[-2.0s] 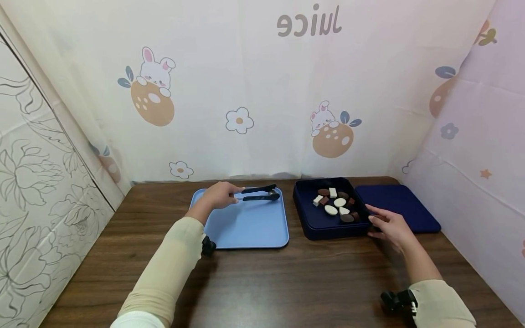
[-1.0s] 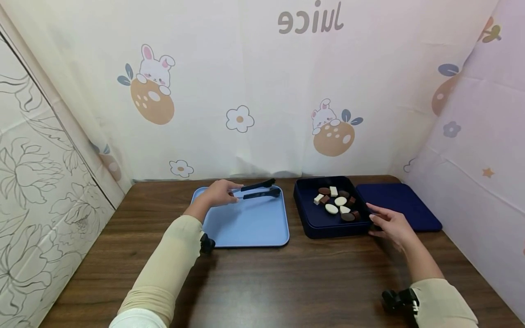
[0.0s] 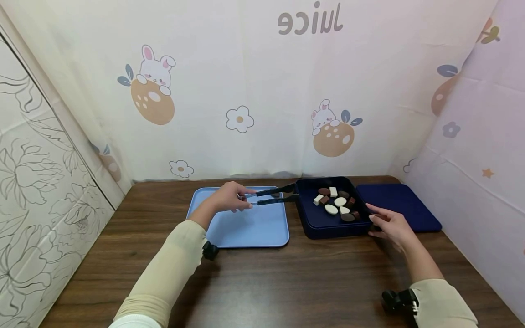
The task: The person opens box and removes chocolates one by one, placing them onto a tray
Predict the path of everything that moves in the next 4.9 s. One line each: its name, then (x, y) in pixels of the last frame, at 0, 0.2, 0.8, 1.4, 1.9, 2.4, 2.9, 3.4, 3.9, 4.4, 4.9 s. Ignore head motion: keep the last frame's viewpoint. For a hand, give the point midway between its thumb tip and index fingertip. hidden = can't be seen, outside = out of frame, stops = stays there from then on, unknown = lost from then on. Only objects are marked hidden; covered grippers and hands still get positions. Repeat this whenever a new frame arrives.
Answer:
black and blue tongs: (270, 197) (276, 198) (287, 203) (294, 208) (303, 209) (311, 206) (320, 209) (324, 211) (327, 212) stops
left hand: (262, 201) (267, 202) (279, 207) (286, 212) (295, 211) (303, 208) (312, 210) (317, 210) (320, 212) stops

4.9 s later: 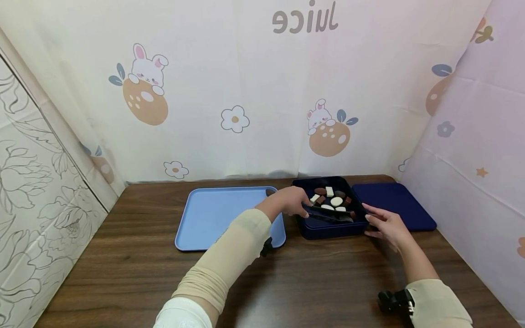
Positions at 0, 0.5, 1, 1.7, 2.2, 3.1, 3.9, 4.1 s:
black and blue tongs: (325, 213) (323, 210) (320, 206) (311, 203) (303, 201) (284, 204) (260, 202) (253, 202)
dark oval chocolate: (345, 218) (344, 214) (343, 206) (337, 203) (329, 199) (311, 198) (285, 194) (276, 194)
left hand: (319, 213) (316, 210) (313, 206) (305, 205) (296, 205) (277, 209) (252, 208) (247, 208)

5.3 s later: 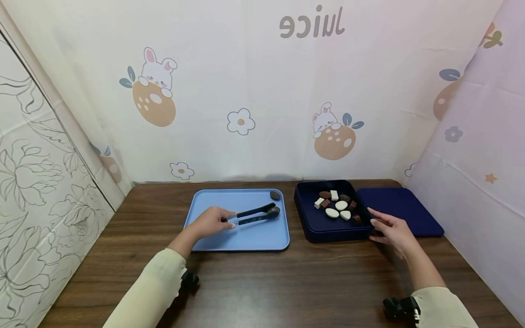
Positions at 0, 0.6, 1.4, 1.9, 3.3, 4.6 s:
black and blue tongs: (250, 217) (250, 216) (253, 217) (254, 217) (275, 209) (300, 199)
left hand: (244, 222) (244, 222) (247, 222) (249, 222) (269, 212) (294, 202)

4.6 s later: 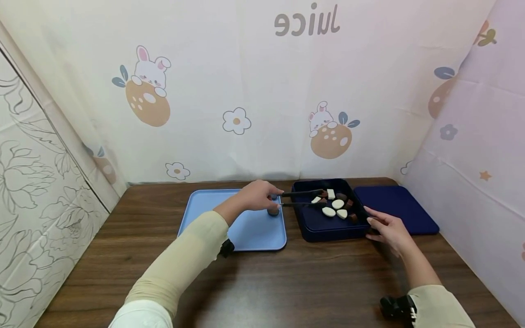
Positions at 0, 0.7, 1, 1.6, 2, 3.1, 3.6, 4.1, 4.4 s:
black and blue tongs: (296, 199) (303, 189) (305, 187) (307, 187) (309, 188) (310, 194) stops
left hand: (291, 201) (297, 192) (298, 190) (300, 188) (302, 190) (305, 195) stops

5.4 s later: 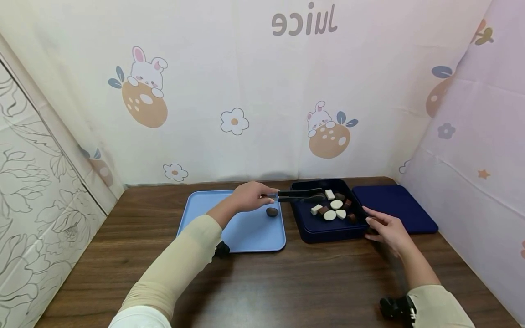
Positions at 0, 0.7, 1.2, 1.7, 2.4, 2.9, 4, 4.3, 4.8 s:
black and blue tongs: (294, 195) (275, 204) (262, 211) (253, 221) (248, 233) (249, 235) (250, 230) (252, 225) (262, 224)
brown oval chocolate: (318, 196) (300, 201) (287, 209) (278, 218) (273, 232) stops
left hand: (285, 198) (266, 205) (253, 214) (244, 224) (238, 236) (240, 237) (241, 234) (243, 230) (253, 228)

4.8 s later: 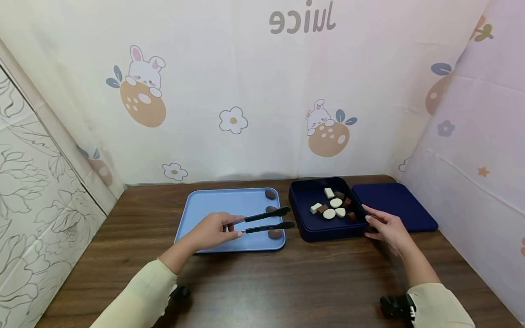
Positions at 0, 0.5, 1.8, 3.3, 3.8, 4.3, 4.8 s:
black and blue tongs: (261, 223) (275, 218) (299, 207) (303, 199) (304, 199) (309, 200) (308, 198)
left hand: (252, 227) (267, 222) (291, 205) (297, 195) (299, 196) stops

